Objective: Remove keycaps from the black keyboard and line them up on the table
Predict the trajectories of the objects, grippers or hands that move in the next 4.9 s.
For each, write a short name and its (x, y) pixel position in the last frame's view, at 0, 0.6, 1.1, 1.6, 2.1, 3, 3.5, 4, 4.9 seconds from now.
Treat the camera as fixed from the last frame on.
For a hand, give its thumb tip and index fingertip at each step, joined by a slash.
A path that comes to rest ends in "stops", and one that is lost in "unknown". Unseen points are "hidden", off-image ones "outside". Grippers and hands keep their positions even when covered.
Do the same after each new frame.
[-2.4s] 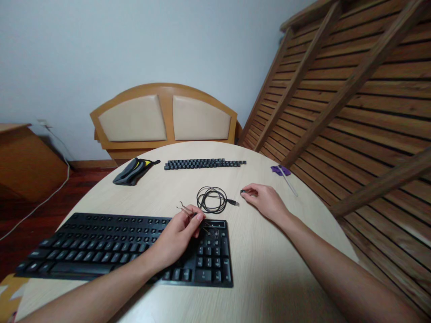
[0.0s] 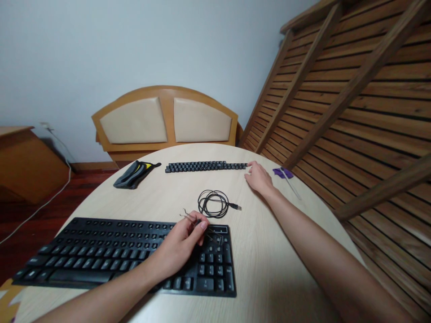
long black keycap: (228, 253) (228, 253) (228, 253) (228, 253) (228, 253) (220, 248) (242, 201) (252, 192) (252, 169)
left hand: (206, 221)/(208, 227) (207, 222)/(209, 227) (207, 226)/(208, 231) (210, 231)/(212, 234) (208, 228)/(208, 236) (207, 223)/(201, 241) (205, 220)/(204, 235) (205, 221)/(207, 227) (206, 220)/(208, 228)
right hand: (247, 174)/(247, 165) (235, 272)/(222, 232) (225, 264)/(212, 229) (222, 262)/(216, 242) (219, 264)/(215, 245) (222, 260)/(217, 242) (244, 207)/(241, 199) (253, 196)/(250, 190) (251, 172)/(250, 167)

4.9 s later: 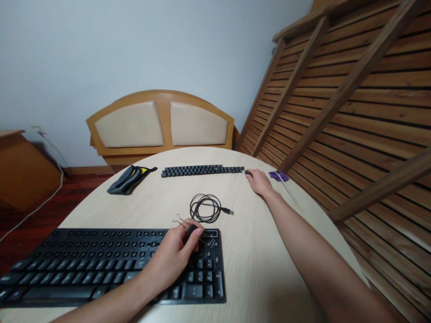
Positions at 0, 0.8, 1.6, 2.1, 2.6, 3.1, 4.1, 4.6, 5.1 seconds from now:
black keyboard: (116, 264) (116, 264) (116, 264) (116, 264) (114, 266) (154, 263) (228, 244) (232, 245) (234, 245)
wire keycap puller with black handle: (191, 230) (191, 230) (191, 229) (189, 228) (172, 211) (171, 212) (173, 213) stops
coiled black USB cable: (205, 208) (205, 208) (205, 208) (205, 208) (205, 208) (205, 208) (205, 208) (205, 208) (267, 193)
left hand: (202, 227)/(204, 235) (201, 227)/(203, 234) (201, 227)/(203, 233) (200, 226)/(202, 233) (185, 208)/(186, 212) (185, 209)/(186, 213) (185, 212)/(186, 218) (186, 208)/(185, 217) (187, 210)/(185, 221)
right hand: (247, 175)/(246, 171) (248, 176)/(247, 171) (246, 175)/(244, 171) (237, 177)/(238, 168) (203, 241)/(199, 232) (235, 237)/(231, 231) (260, 210)/(252, 205) (236, 219)/(238, 201) (276, 192)/(274, 188)

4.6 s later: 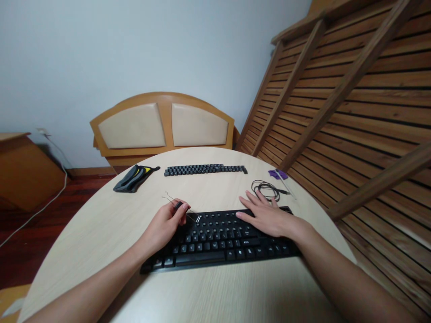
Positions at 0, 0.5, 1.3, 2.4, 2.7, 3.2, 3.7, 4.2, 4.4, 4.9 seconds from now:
black keyboard: (234, 235) (236, 234) (236, 234) (236, 234) (236, 234) (236, 234) (240, 233) (248, 232) stops
wire keycap puller with black handle: (178, 205) (180, 207) (182, 209) (183, 209) (187, 208) (165, 194) (164, 197) (173, 203) (170, 201) (173, 197)
coiled black USB cable: (265, 190) (266, 190) (266, 190) (267, 192) (269, 194) (276, 189) (275, 192) stops
left hand: (190, 203)/(189, 212) (191, 205)/(189, 216) (192, 207)/(192, 216) (193, 207)/(192, 216) (197, 206)/(198, 213) (179, 194)/(177, 199) (172, 202)/(174, 206) (177, 209)/(170, 220) (173, 209)/(168, 216) (169, 207)/(157, 216)
right hand: (237, 214)/(239, 198) (276, 189)/(274, 186) (270, 189)/(266, 187) (266, 202)/(266, 200) (265, 198)/(265, 195) (249, 200)/(249, 191) (233, 264)/(214, 216) (198, 213)/(196, 201) (163, 210)/(167, 202) (165, 200)/(168, 202)

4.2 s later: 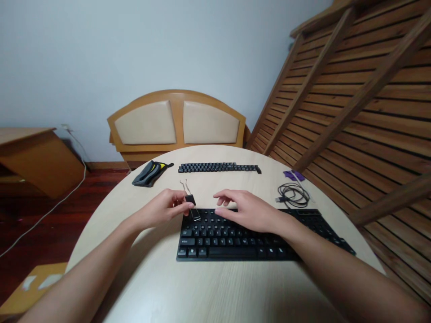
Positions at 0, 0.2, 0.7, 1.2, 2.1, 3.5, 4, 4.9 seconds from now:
wire keycap puller with black handle: (190, 199) (188, 198) (190, 193) (191, 202) (199, 192) (189, 208) (190, 207) (199, 193)
left hand: (194, 206)/(188, 216) (191, 205)/(185, 212) (186, 203)/(174, 211) (179, 216)/(176, 210) (185, 239)/(182, 229) (185, 237)/(189, 224) (185, 237)/(186, 225) (186, 230)/(188, 220)
right hand: (216, 210)/(212, 199) (182, 205)/(185, 198) (183, 196)/(185, 198) (185, 209)/(183, 205) (191, 194)/(190, 195) (183, 214)/(179, 217) (183, 213)/(177, 211) (192, 194)/(193, 199)

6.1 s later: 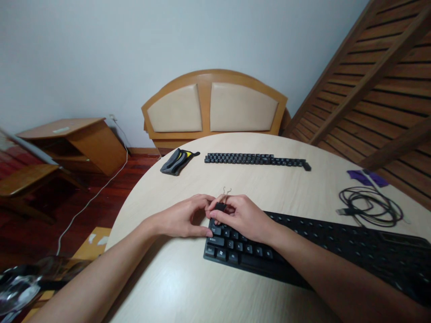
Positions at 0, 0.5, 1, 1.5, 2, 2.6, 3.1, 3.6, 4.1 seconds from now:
wire keycap puller with black handle: (220, 207) (219, 211) (218, 205) (223, 199) (236, 184) (235, 187) (233, 188) (232, 190) (231, 192)
wide black keycap: (216, 231) (216, 231) (216, 231) (217, 230) (209, 188) (205, 165) stops
left hand: (213, 237)/(215, 218) (216, 239)/(217, 225) (219, 238)/(220, 229) (219, 236)/(208, 233) (209, 191)/(204, 192) (204, 164)/(205, 163) stops
right hand: (210, 215)/(206, 211) (209, 220)/(204, 225) (208, 212)/(209, 222) (210, 204)/(211, 213) (224, 185)/(223, 190) (222, 188)/(222, 195) (221, 192)/(221, 197) (219, 193)/(220, 199) (218, 196)/(219, 202)

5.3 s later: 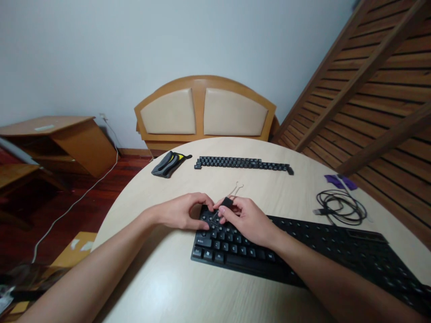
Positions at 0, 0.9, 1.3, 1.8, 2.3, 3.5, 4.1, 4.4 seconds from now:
wire keycap puller with black handle: (227, 204) (221, 216) (224, 211) (222, 215) (219, 218) (223, 216) (226, 211) (226, 211)
left hand: (209, 230)/(217, 214) (215, 246)/(220, 227) (215, 247)/(210, 233) (216, 247)/(216, 231) (215, 246)/(222, 228) (218, 244)/(215, 235) (217, 246)/(210, 236) (217, 244)/(210, 233)
right hand: (218, 208)/(214, 212) (216, 222)/(212, 225) (217, 216)/(213, 218) (216, 220)/(212, 228) (214, 223)/(207, 224) (215, 223)/(212, 223) (216, 217)/(216, 217) (217, 216)/(217, 217)

